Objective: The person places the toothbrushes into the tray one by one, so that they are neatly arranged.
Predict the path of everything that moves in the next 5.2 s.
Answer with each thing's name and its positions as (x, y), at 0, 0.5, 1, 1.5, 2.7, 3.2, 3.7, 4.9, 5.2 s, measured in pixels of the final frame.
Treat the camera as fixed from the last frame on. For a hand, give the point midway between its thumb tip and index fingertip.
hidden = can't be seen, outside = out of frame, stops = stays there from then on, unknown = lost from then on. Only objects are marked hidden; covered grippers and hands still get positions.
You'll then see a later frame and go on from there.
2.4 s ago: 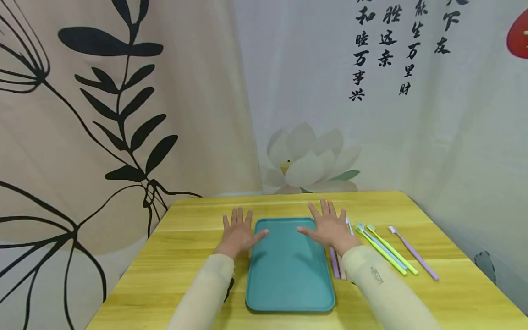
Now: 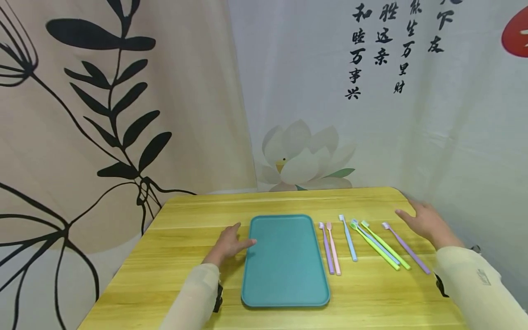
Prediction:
purple toothbrush: (407, 248) (407, 248) (407, 248) (407, 248) (407, 249) (404, 246) (403, 243) (391, 232) (376, 222)
left hand: (243, 231) (245, 236) (246, 241) (245, 244) stops
right hand: (399, 204) (403, 214) (400, 225) (399, 231) (399, 241) (396, 242) (396, 242) (383, 227) (370, 217)

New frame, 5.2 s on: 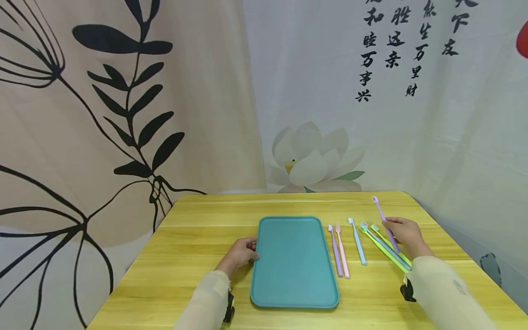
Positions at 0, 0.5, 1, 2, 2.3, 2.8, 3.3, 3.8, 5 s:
purple toothbrush: (386, 225) (361, 221) (335, 221) (294, 236) (285, 241) (271, 245) (267, 248) stops
right hand: (379, 221) (355, 218) (329, 218) (289, 234) (280, 239) (267, 243) (263, 246) (260, 246) (265, 238)

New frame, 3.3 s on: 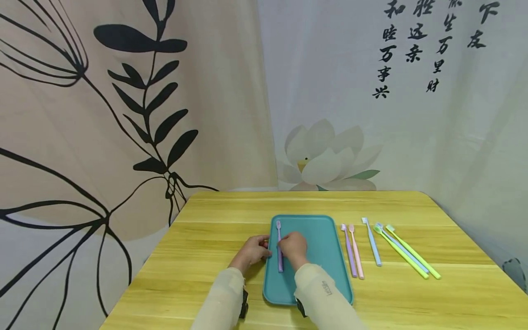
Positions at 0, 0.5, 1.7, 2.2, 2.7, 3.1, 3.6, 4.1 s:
right hand: (276, 244) (272, 244) (277, 237) (290, 223) (336, 212) (370, 221) (391, 236) (394, 241)

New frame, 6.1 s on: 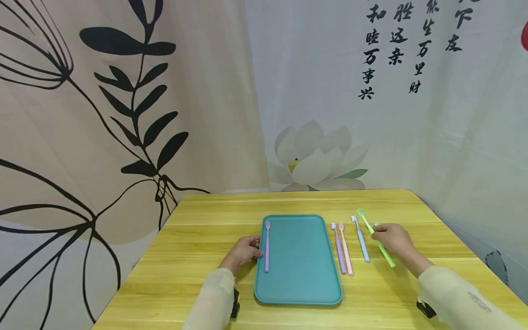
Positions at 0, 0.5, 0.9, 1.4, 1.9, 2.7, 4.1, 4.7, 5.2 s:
green toothbrush: (377, 238) (352, 231) (327, 231) (299, 240) (283, 244) (275, 247) stops
right hand: (368, 232) (343, 227) (320, 228) (292, 235) (276, 240) (269, 243) (275, 228) (291, 216) (317, 198)

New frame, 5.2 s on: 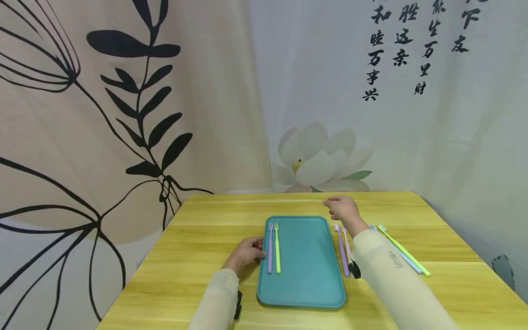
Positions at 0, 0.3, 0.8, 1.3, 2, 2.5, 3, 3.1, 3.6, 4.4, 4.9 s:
right hand: (321, 200) (338, 197) (364, 200) (384, 212) (399, 233) unknown

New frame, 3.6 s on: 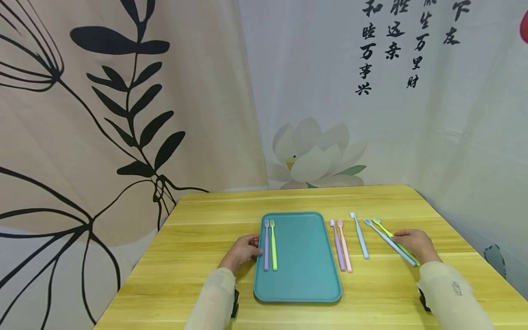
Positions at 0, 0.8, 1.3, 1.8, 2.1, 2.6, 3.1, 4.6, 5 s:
green toothbrush: (397, 242) (399, 239) (402, 237) (401, 231) (393, 225) (376, 219) (357, 216) (305, 229) (297, 234)
right hand: (389, 236) (393, 234) (397, 232) (395, 225) (388, 219) (370, 215) (350, 211) (299, 224) (291, 230)

